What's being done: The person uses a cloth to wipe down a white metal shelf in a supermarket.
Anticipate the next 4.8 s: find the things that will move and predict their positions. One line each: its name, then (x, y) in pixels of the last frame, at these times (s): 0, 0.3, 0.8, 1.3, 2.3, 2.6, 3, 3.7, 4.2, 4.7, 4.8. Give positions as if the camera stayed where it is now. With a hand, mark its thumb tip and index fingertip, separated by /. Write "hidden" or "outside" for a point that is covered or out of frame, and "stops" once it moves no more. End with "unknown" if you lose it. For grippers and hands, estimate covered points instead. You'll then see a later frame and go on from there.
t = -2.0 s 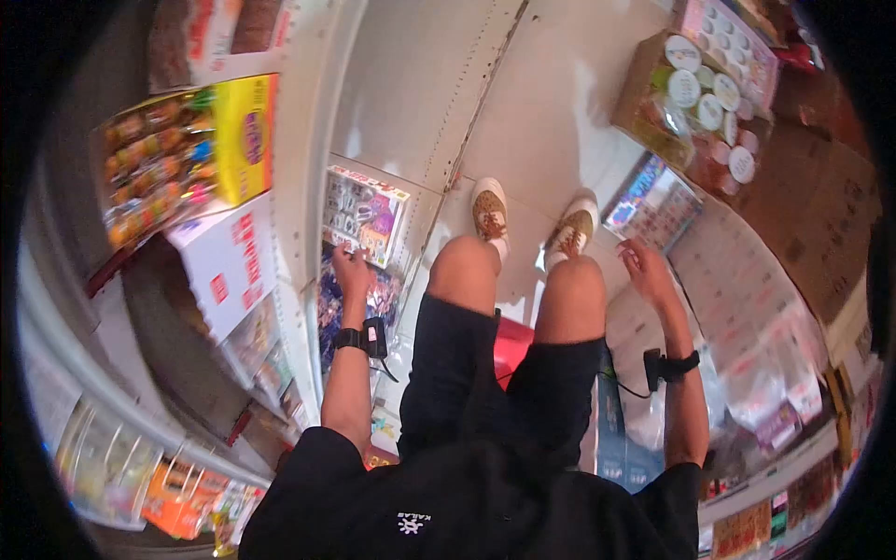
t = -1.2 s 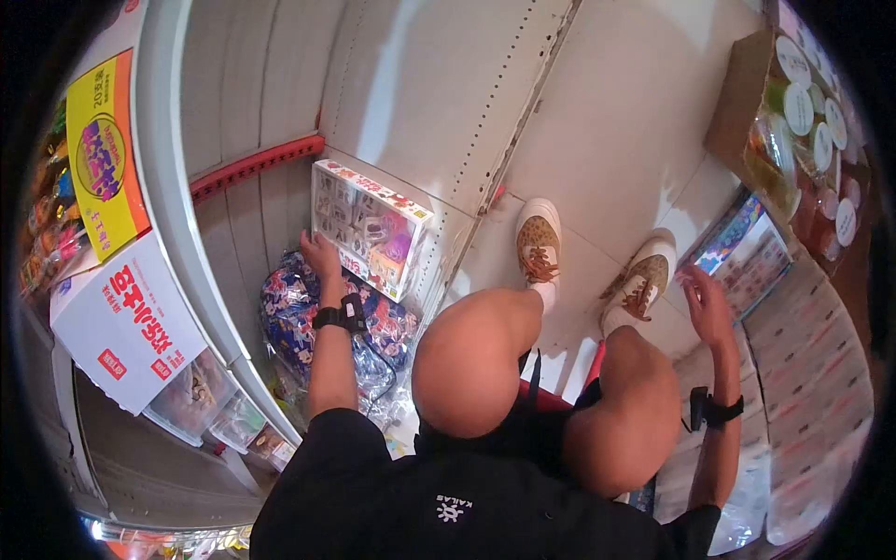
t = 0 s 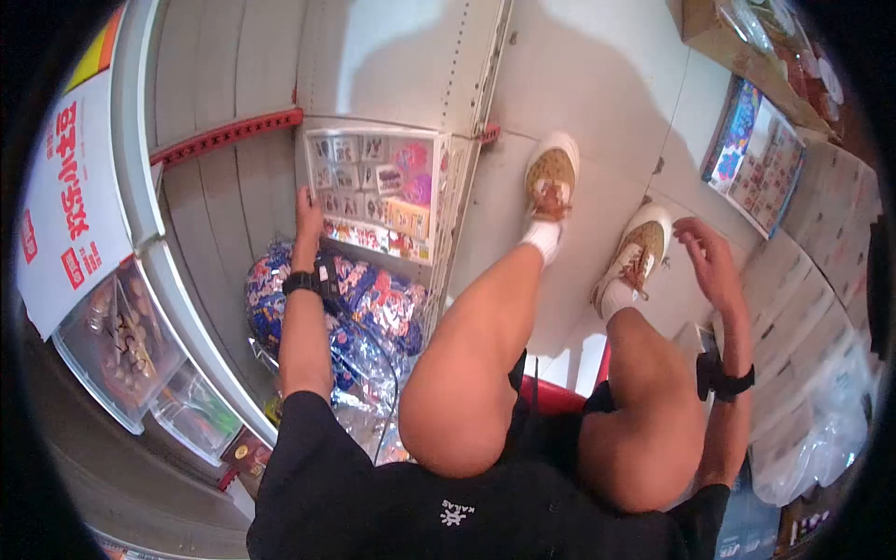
white display box of small picture packs: (372, 192) (366, 195) (345, 190) (341, 169) (364, 160) (362, 140) (404, 77) (529, 45) (697, 227) (694, 258) (694, 257)
left hand: (316, 188)/(311, 176) (307, 196)/(297, 182) (269, 205)/(261, 189) (268, 199)/(262, 186) (300, 174)/(299, 169) (289, 145)/(291, 143) (314, 59)/(312, 56) (415, 6)/(409, 4) (647, 205)/(646, 154) (659, 253)/(654, 204) (663, 258)/(657, 208)
right hand: (686, 229)/(679, 222) (670, 225)/(663, 219) (636, 209)/(629, 202) (596, 193)/(591, 171) (424, 177)/(431, 120) (421, 168)/(424, 110) (474, 98)/(487, 61) (621, 64)/(657, 43) (759, 274)/(773, 269) (740, 285)/(753, 282) (745, 277)/(755, 276)

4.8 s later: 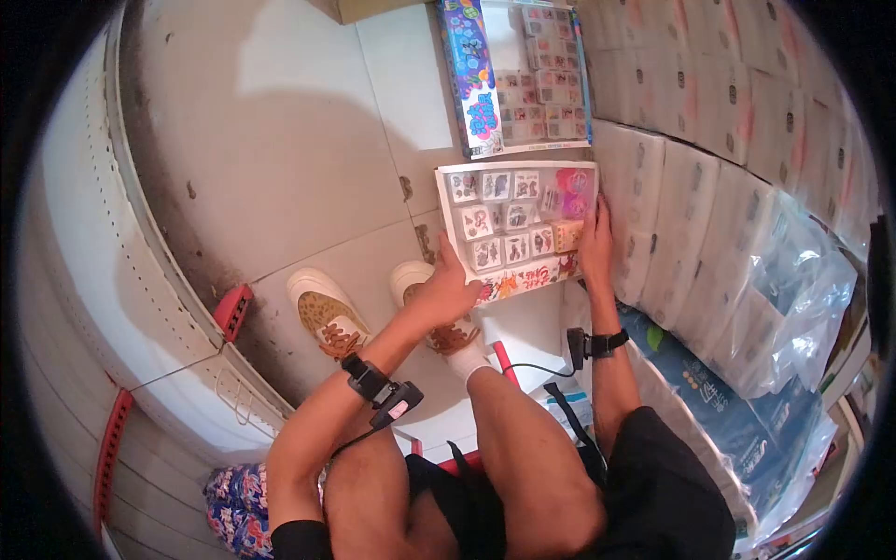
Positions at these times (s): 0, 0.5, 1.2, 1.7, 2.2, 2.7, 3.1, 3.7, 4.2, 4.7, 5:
light grey cleaning cloth: hidden hidden hidden hidden hidden hidden (785, 487) (785, 487) (768, 470) hidden hidden
left hand: (477, 279)/(438, 227) (476, 279)/(436, 230) (393, 254)/(394, 261) (262, 270)/(277, 256) (180, 467)/(187, 426) (308, 558)/(307, 525) outside unknown
right hand: (587, 207)/(599, 191) (582, 199)/(599, 182) (558, 244)/(568, 207) (567, 337)/(561, 303) (650, 456)/(643, 429) (765, 433)/(779, 392) (738, 522)/(753, 489) (767, 523)/(759, 518) (754, 482)/(758, 481) unknown

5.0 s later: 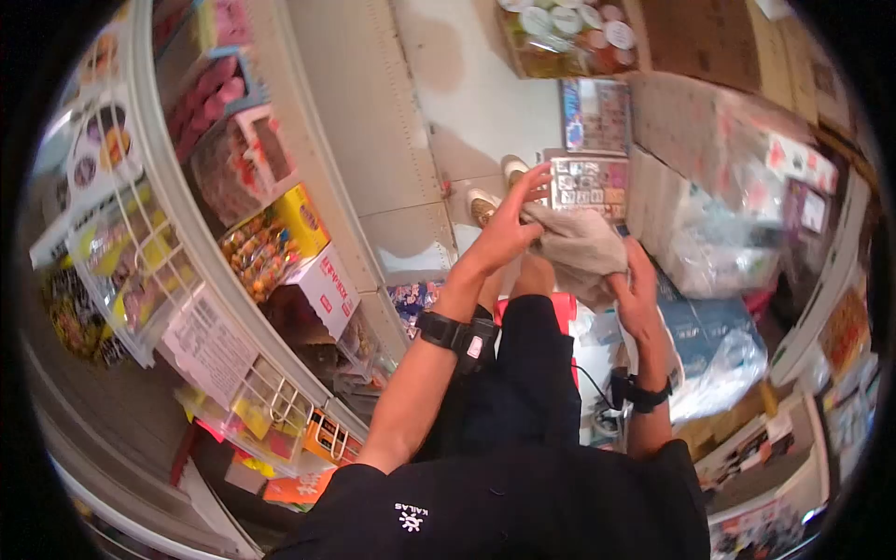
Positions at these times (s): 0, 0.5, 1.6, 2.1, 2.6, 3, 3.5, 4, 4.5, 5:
light grey cleaning cloth: (581, 245) (507, 208) (476, 260) (511, 282) (436, 307) (405, 346) (448, 321) (421, 267) (398, 257) (399, 246)
left hand: (544, 213)/(550, 172) (494, 221)/(484, 202) (459, 289)/(449, 286) (483, 331)/(474, 324) (441, 358)/(430, 355) (417, 382)/(410, 378) (482, 357)/(486, 352) (454, 291)/(455, 289) (425, 272)/(421, 281) (417, 240)/(410, 245)
right hand: (610, 265)/(608, 240) (524, 209)/(527, 167) (506, 237)/(495, 227) (561, 252)/(538, 244) (435, 265)/(417, 271) (360, 337)/(357, 328) (416, 333)/(408, 325) (393, 265)/(377, 267) (367, 260)/(355, 264) (400, 236)/(386, 255)

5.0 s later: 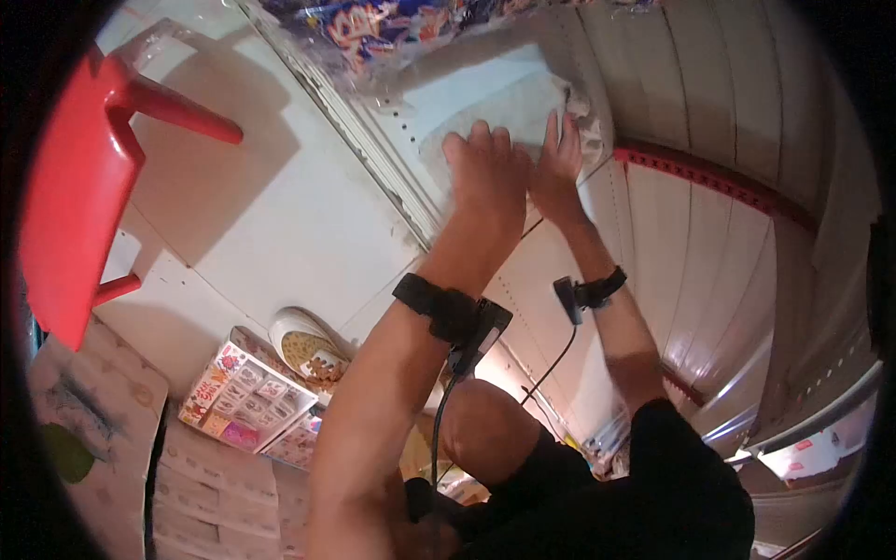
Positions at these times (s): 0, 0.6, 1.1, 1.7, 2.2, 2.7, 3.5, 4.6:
light grey cleaning cloth: (518, 126) (511, 127) (469, 69) (563, 169) (517, 43) (556, 198) (568, 131) (506, 137)
left hand: (498, 187)/(509, 157) (496, 187)/(504, 165) (444, 140)/(447, 80) (533, 224)/(545, 200) (511, 115)/(521, 86) (513, 255)/(517, 243) (546, 197)/(547, 175) (475, 223)/(477, 206)
right hand: (518, 150)/(557, 109) (545, 147)/(555, 106) (444, 87)/(473, 33) (543, 184)/(572, 143) (518, 55)/(548, 11) (542, 207)/(582, 175) (550, 148)/(591, 115) (470, 196)/(501, 135)

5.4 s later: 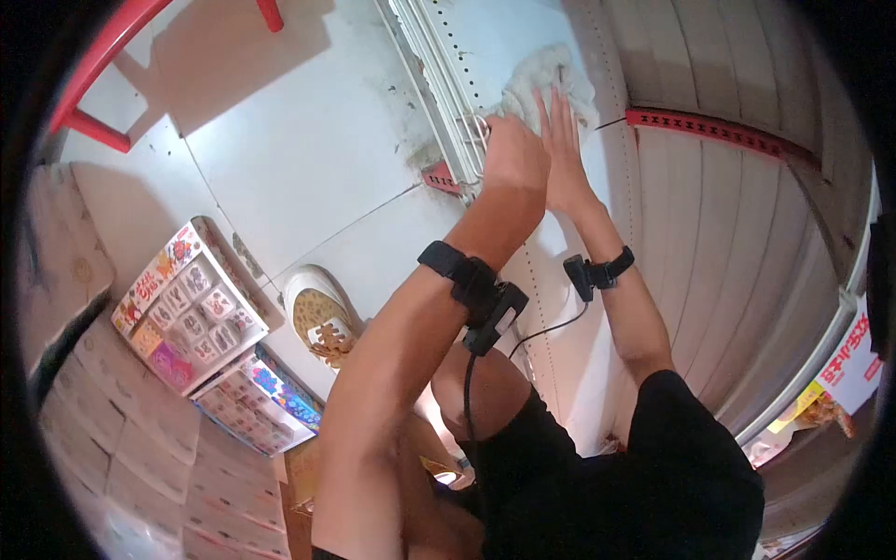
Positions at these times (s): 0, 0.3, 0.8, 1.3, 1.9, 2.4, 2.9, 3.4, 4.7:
light grey cleaning cloth: (536, 95) (532, 158) (589, 256) (588, 155) (598, 191) (603, 249) (540, 202) (548, 204) (570, 294)
left hand: (514, 164)/(514, 154) (504, 230)/(503, 224) (565, 287)/(573, 278) (575, 195)/(585, 176) (571, 248)/(571, 230) (576, 290)/(572, 280) (505, 232)/(503, 219) (521, 244)/(515, 239) (544, 333)/(551, 328)
right hand: (505, 152)/(536, 89) (511, 212)/(540, 151) (570, 267)/(612, 239) (576, 153)/(613, 119) (586, 194)/(622, 161) (590, 251)/(625, 234) (511, 202)/(555, 152) (525, 232)/(562, 186) (541, 313)/(571, 276)

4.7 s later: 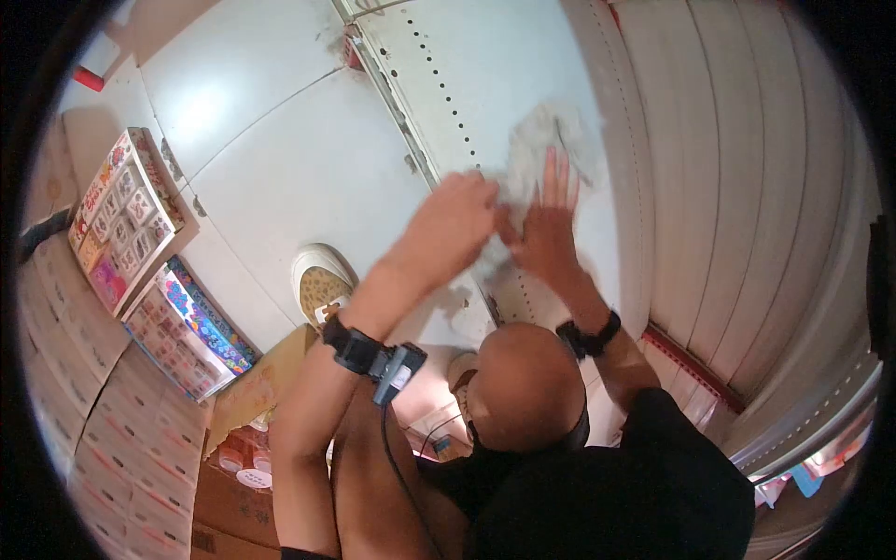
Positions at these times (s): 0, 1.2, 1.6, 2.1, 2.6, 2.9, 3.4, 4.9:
light grey cleaning cloth: (529, 175) (560, 162) (592, 212) (603, 124) (569, 177) (463, 69) (552, 58) (510, 171)
left hand: (488, 226)/(498, 219) (526, 216)/(542, 186) (553, 258)/(556, 248) (581, 182)/(580, 167) (534, 229)/(527, 225) (439, 132)/(435, 129) (536, 122)/(545, 86) (478, 207)/(492, 176)
right hand: (494, 211)/(535, 160) (556, 146)/(595, 108) (566, 207)/(610, 168) (592, 121)/(633, 99) (541, 194)/(574, 140) (428, 101)/(423, 32) (535, 41)/(578, 2) (475, 157)/(506, 96)

